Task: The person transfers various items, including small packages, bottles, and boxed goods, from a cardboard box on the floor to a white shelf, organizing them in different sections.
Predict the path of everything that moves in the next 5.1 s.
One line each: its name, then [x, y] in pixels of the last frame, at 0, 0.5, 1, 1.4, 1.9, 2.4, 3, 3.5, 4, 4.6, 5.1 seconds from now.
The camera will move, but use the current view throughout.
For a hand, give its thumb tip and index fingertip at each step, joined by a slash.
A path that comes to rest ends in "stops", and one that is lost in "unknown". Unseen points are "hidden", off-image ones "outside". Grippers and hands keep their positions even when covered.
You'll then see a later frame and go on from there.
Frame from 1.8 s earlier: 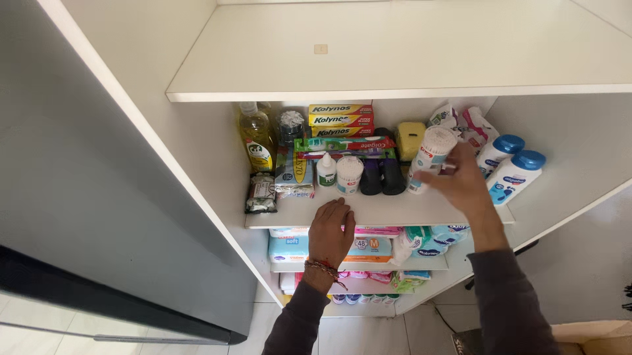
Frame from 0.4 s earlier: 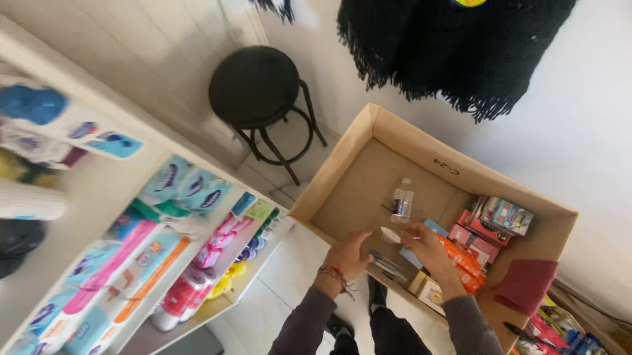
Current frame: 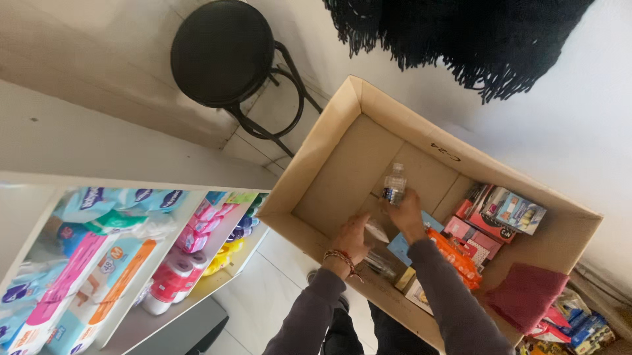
small clear bottle with blue label: [395, 184] [409, 192] [406, 207] [281, 212] outside outside outside outside outside stops
left hand: [370, 244]/[368, 217] [392, 232]/[371, 208] [396, 251]/[380, 216] [274, 280]/[269, 239] outside outside outside outside outside outside/[330, 352] [413, 342]/[413, 336]
right hand: [381, 200]/[400, 192] [396, 204]/[414, 194] [399, 212]/[409, 189] [298, 216]/[289, 191] outside outside outside outside outside [368, 332]/[361, 324] [454, 287]/[456, 283]

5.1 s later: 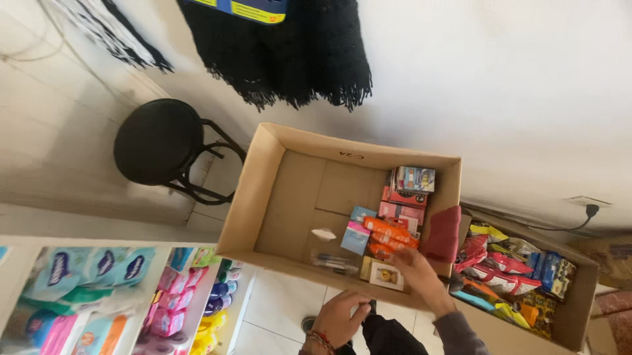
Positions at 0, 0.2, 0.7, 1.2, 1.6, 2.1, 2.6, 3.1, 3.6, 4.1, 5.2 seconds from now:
stack of small blue and red boxes: [412, 181] [412, 181] [412, 182] [413, 183] [410, 179] [368, 142] [244, 43] outside hidden hidden hidden
left hand: [365, 307]/[367, 304] [379, 272]/[381, 270] [388, 197]/[386, 193] [401, 176]/[399, 187] [397, 173]/[391, 176] [354, 137]/[344, 135] [165, 15]/[171, 40] unknown
right hand: [392, 258]/[397, 257] [415, 208]/[431, 211] [432, 174]/[428, 190] [430, 179]/[427, 187] [428, 176]/[424, 182] [395, 127]/[394, 134] outside unknown

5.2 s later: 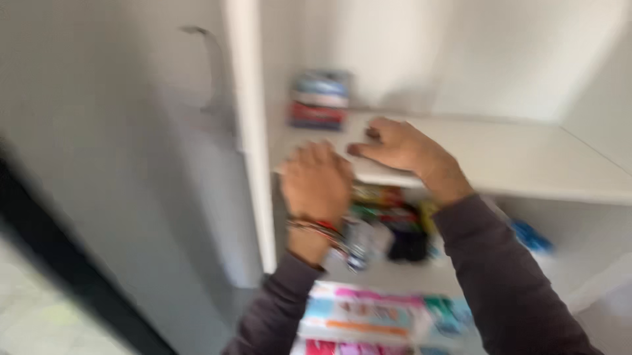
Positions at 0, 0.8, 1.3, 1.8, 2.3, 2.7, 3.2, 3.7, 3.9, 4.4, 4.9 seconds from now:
bunch of orange packets: outside outside outside outside outside outside outside outside outside [570, 150] [403, 120]
left hand: [340, 166]/[328, 160] outside outside outside outside outside outside outside outside [555, 124]/[502, 124] [384, 111]/[369, 90]
right hand: [354, 146]/[371, 133] outside outside outside outside outside outside outside outside outside/[605, 149] [419, 106]/[422, 109]

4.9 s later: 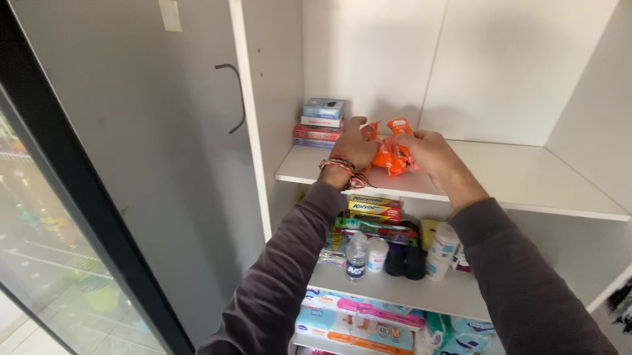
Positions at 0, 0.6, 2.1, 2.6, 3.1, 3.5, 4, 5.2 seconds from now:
bunch of orange packets: [389, 148] [382, 155] [372, 141] [372, 141] hidden hidden hidden hidden
left hand: [373, 140]/[363, 123] [366, 142]/[357, 142] [363, 160]/[355, 157] [501, 327]/[500, 323] outside outside outside outside
right hand: [398, 137]/[405, 139] [392, 150]/[406, 145] [399, 169]/[401, 163] outside/[475, 324] outside outside outside outside

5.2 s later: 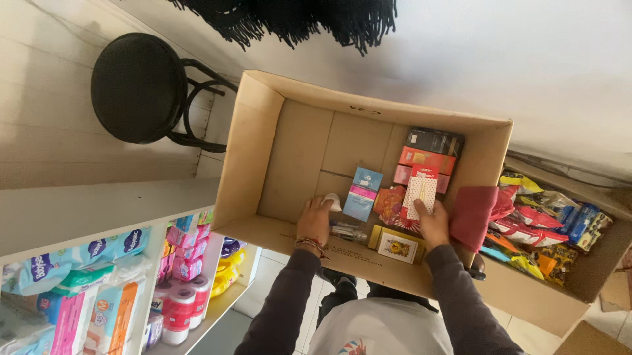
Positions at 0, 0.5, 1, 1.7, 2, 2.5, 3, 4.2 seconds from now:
white playing card box: [398, 248] [398, 248] [403, 251] [391, 232] [382, 221] [367, 224] [360, 202] hidden
flat colorful red-orange packet: [389, 204] [389, 204] [389, 204] [389, 204] [389, 204] [391, 206] [393, 176] hidden
left hand: [324, 219]/[332, 207] [326, 204]/[327, 195] [388, 248]/[393, 238] [385, 229]/[381, 233] [387, 227]/[372, 222] [374, 226]/[360, 226] [364, 214]/[348, 202] unknown
right hand: [417, 202]/[420, 203] [421, 207]/[426, 208] [426, 209]/[435, 206] [419, 214]/[433, 209] [407, 220]/[423, 199] [391, 218]/[407, 198] [395, 180]/[397, 181] unknown

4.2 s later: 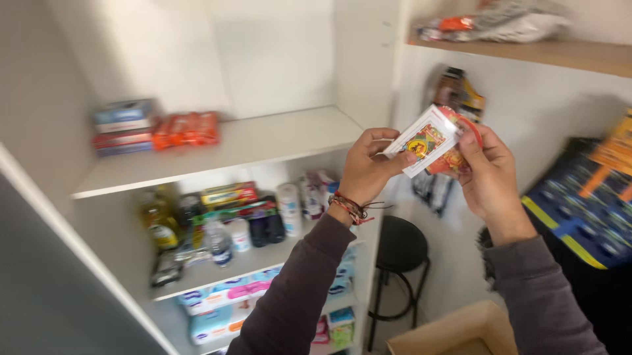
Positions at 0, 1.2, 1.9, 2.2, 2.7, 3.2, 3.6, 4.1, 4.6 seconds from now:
white playing card box: [423, 141] [151, 158] [139, 158] [110, 157] [117, 156] [120, 153] [129, 155] [129, 155] hidden
flat colorful red-orange packet: [456, 150] [213, 155] [220, 152] [211, 144] [150, 123] [187, 116] [168, 119] [138, 122] hidden
left hand: [414, 154]/[397, 134] [132, 171]/[120, 159] [149, 178]/[146, 163] [150, 179]/[111, 158] [153, 183]/[115, 163] [150, 182]/[120, 166] [157, 181]/[127, 165] [191, 183]/[167, 171] [445, 350]/[441, 349]
right hand: [467, 135]/[461, 129] [220, 146]/[229, 140] [228, 138]/[235, 132] [226, 134]/[232, 131] [171, 115]/[180, 109] [201, 104]/[217, 99] [177, 110]/[201, 100] [218, 172]/[225, 168] outside

